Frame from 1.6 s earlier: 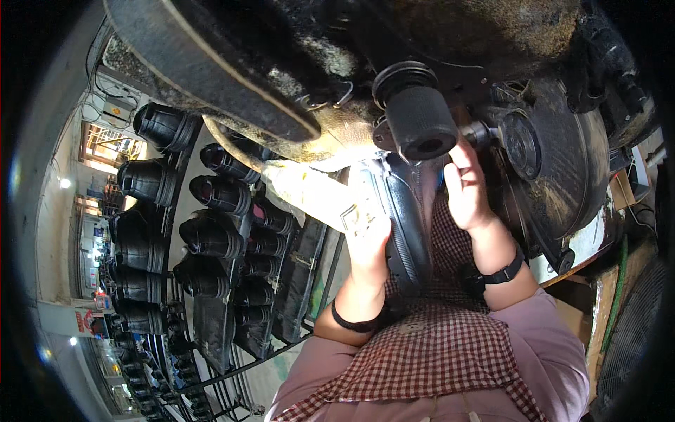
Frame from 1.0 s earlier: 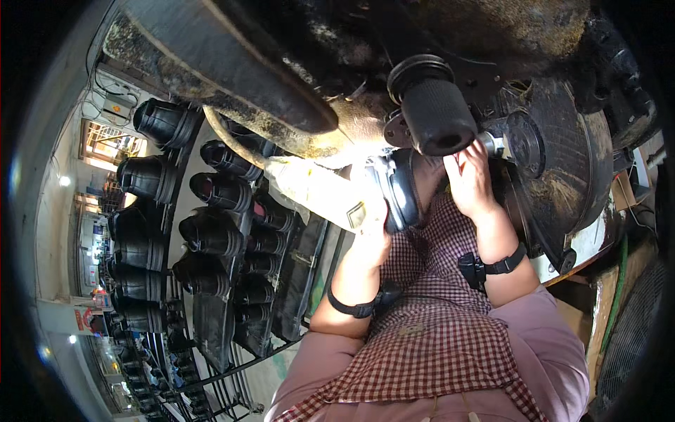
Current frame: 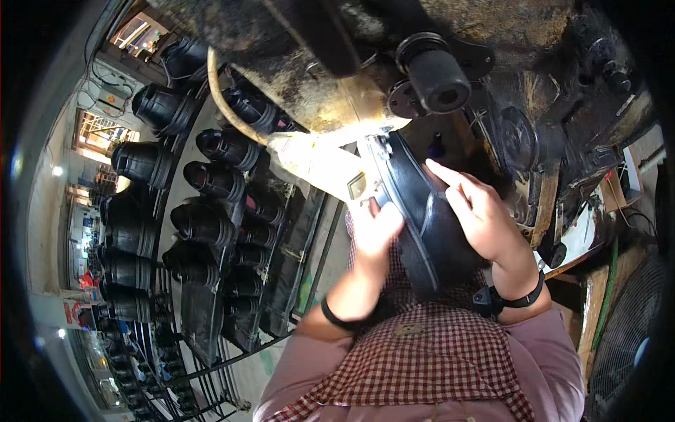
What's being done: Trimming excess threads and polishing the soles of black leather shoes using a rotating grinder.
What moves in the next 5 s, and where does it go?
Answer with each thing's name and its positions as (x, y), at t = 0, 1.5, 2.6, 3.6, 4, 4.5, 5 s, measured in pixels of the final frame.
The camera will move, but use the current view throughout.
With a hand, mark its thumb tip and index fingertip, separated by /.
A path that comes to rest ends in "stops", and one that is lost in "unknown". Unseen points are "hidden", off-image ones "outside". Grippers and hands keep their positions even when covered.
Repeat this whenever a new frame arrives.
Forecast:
black leather shoe: (422, 216) (401, 175) (313, 216) (308, 204) (287, 181) (267, 183) (267, 183)
black leather shoe: (192, 264) (192, 264) (192, 264) (192, 264) (192, 264) (192, 264) (291, 275)
blue-handled thread snips: hidden (477, 211) hidden hidden hidden hidden (385, 248)
left hand: (394, 208)/(360, 163) (354, 159)/(347, 137) (298, 269)/(299, 220) (313, 223)/(325, 206) (283, 191)/(295, 177) (232, 249)/(222, 249) (338, 288)/(327, 301)
right hand: (450, 187)/(437, 164) (478, 213)/(470, 198) (377, 265)/(373, 247) (489, 139)/(490, 120) (514, 136)/(488, 113) (487, 109)/(467, 90) (370, 255)/(380, 259)

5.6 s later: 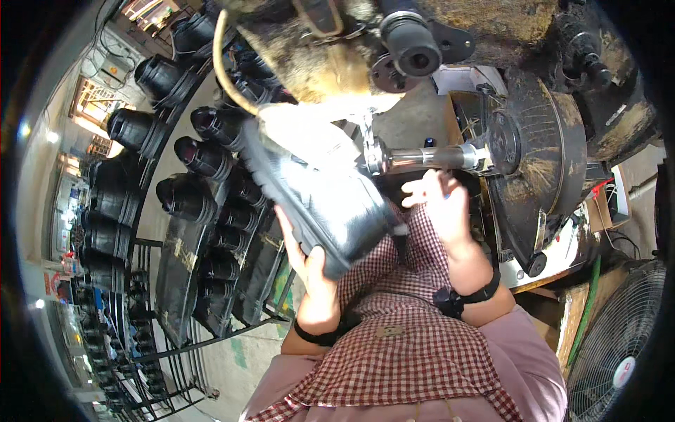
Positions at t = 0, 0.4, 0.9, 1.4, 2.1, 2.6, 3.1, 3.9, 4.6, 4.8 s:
black leather shoe: (322, 206) (387, 169) (394, 168) (396, 175) (396, 208) (390, 196) (381, 177) (395, 198) (402, 207) (405, 206)
blue-handled thread snips: (403, 212) (433, 189) (446, 185) (453, 182) (472, 167) hidden hidden hidden (457, 179) (471, 185)
left hand: (317, 247)/(281, 205) (346, 157)/(345, 144) (341, 163)/(345, 132) (327, 182)/(334, 161) (383, 260)/(351, 185) (359, 190)/(358, 158) (361, 184)/(351, 139) (363, 142)/(358, 112) (380, 244)/(357, 187) (370, 218)/(354, 169)
right hand: (422, 176)/(416, 191) (401, 195)/(404, 176) (409, 193)/(413, 177) (422, 183)/(437, 183) (460, 154)/(441, 157) (442, 150)/(435, 124) (428, 139)/(417, 114) (434, 194)/(432, 173) (451, 173)/(427, 164) (461, 176)/(432, 166)

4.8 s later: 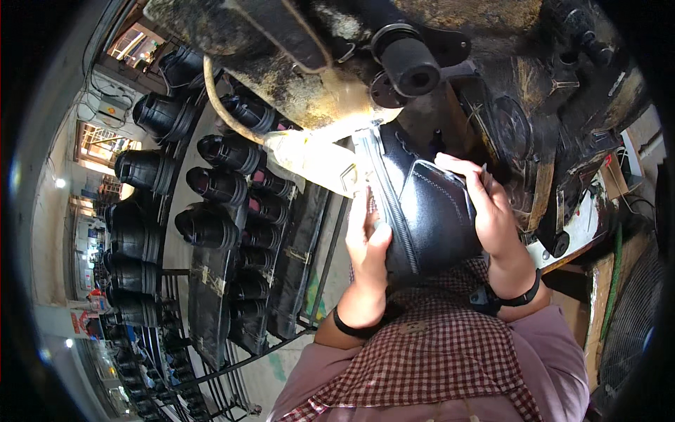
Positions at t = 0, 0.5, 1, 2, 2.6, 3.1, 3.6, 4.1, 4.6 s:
black leather shoe: (422, 209) (404, 180) (412, 167) (309, 233) (204, 265) (197, 267) stops
black leather shoe: (206, 227) (206, 227) (206, 227) (206, 227) (206, 227) (195, 230) (375, 227) (382, 186) (404, 178)
blue-handled thread snips: (484, 176) (457, 219) (494, 189) hidden (366, 235) (367, 241) (427, 212) (461, 148) (458, 185)
left hand: (390, 226)/(367, 177) (350, 168)/(334, 145) (349, 139)/(341, 118) (299, 276)/(288, 222) (220, 288)/(231, 276) (214, 229)/(210, 237) (343, 256)/(333, 230) (334, 190)/(330, 163) (343, 166)/(353, 146)
right hand: (473, 168)/(443, 163) (460, 182)/(439, 159) (490, 189)/(481, 175) (386, 243)/(375, 234) (363, 241)/(346, 226) (353, 254)/(348, 249) (407, 237)/(410, 224) (447, 131)/(438, 153) (421, 201)/(423, 180)

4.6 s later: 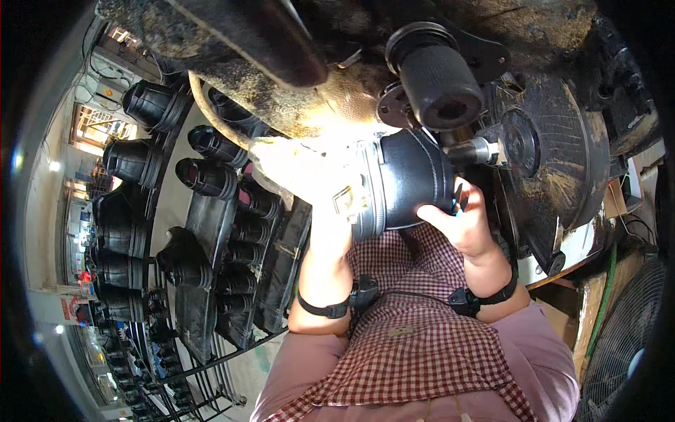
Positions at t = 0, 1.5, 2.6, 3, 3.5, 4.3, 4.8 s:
black leather shoe: (401, 185) (396, 216) (384, 183) (401, 188) (421, 225) (406, 208) (402, 184)
blue-handled thread snips: (458, 198) hidden hidden hidden hidden (477, 245) (478, 211)
left hand: (337, 171)/(349, 148) (387, 265)/(355, 200) (341, 163)/(363, 142) (342, 145)/(353, 130) (368, 186)/(350, 145) (363, 198)/(349, 166) (351, 165)/(345, 133)
right hand: (417, 212)/(421, 190) (469, 165)/(458, 152) (440, 143)/(434, 128) (447, 183)/(447, 177) (449, 207)/(439, 177) (467, 212)/(441, 189) (498, 185)/(475, 167)

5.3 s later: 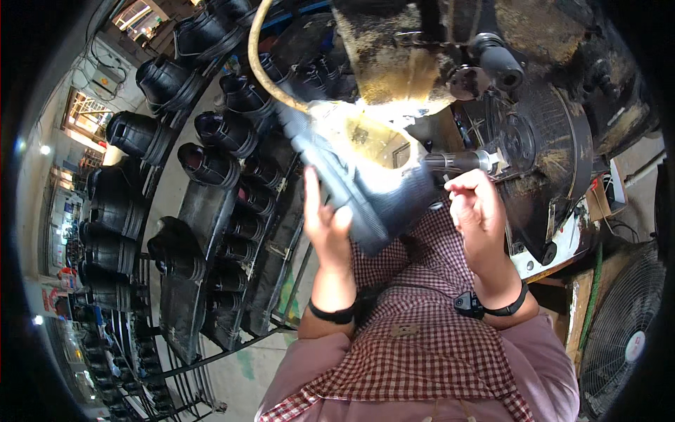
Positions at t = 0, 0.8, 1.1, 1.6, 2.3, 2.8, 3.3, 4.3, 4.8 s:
black leather shoe: (364, 185) (309, 233) (196, 222) (184, 220) stops
black leather shoe: (208, 166) (208, 166) (208, 166) (197, 160) (377, 228) (403, 173) (412, 173) (419, 210) (406, 200)
blue-handled thread snips: hidden hidden (347, 229) (395, 217) (429, 198) (455, 182) (468, 181) (484, 178) hidden
left hand: (348, 205)/(311, 167) (299, 256)/(299, 221) (206, 244)/(219, 225) (215, 159)/(202, 162) (336, 251)/(340, 216) (372, 157)/(361, 137) (373, 166)/(371, 139) (414, 263)/(377, 190) (391, 208)/(374, 162)
right hand: (452, 198)/(452, 189) (378, 234)/(362, 220) (352, 238)/(340, 219) (378, 225)/(369, 210) (405, 228)/(406, 222) (432, 190)/(430, 181) (430, 193)/(436, 177) (457, 174)/(468, 181) (462, 164)/(454, 150)

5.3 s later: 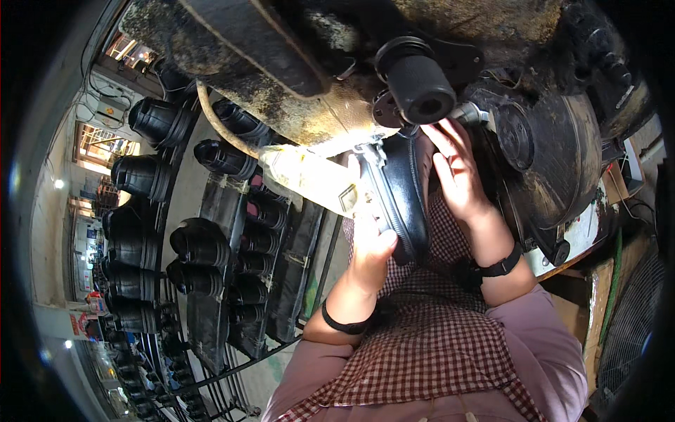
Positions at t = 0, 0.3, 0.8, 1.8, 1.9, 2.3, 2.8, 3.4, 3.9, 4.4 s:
black leather shoe: (401, 195) (397, 184) (405, 181) (415, 217) (421, 216) (410, 201) (406, 178) (316, 204) (316, 221) (322, 291)
blue-handled thread snips: hidden hidden hidden hidden hidden hidden (491, 201) (380, 232) (389, 236) (398, 239)
left hand: (401, 234)/(354, 160) (373, 183)/(365, 146) (352, 153)/(373, 141) (412, 267)/(375, 203) (405, 259)/(375, 200) (368, 205)/(360, 175) (349, 154)/(365, 145) (336, 245)/(284, 216) (293, 274)/(300, 223) (317, 269)/(348, 272)
right hand: (437, 154)/(424, 123) (437, 139)/(424, 117) (441, 151)/(438, 144) (451, 186)/(441, 168) (461, 183)/(444, 172) (465, 196)/(450, 167) (501, 178)/(486, 182) (366, 235)/(376, 227) (380, 268)/(379, 257) (371, 277)/(352, 216)

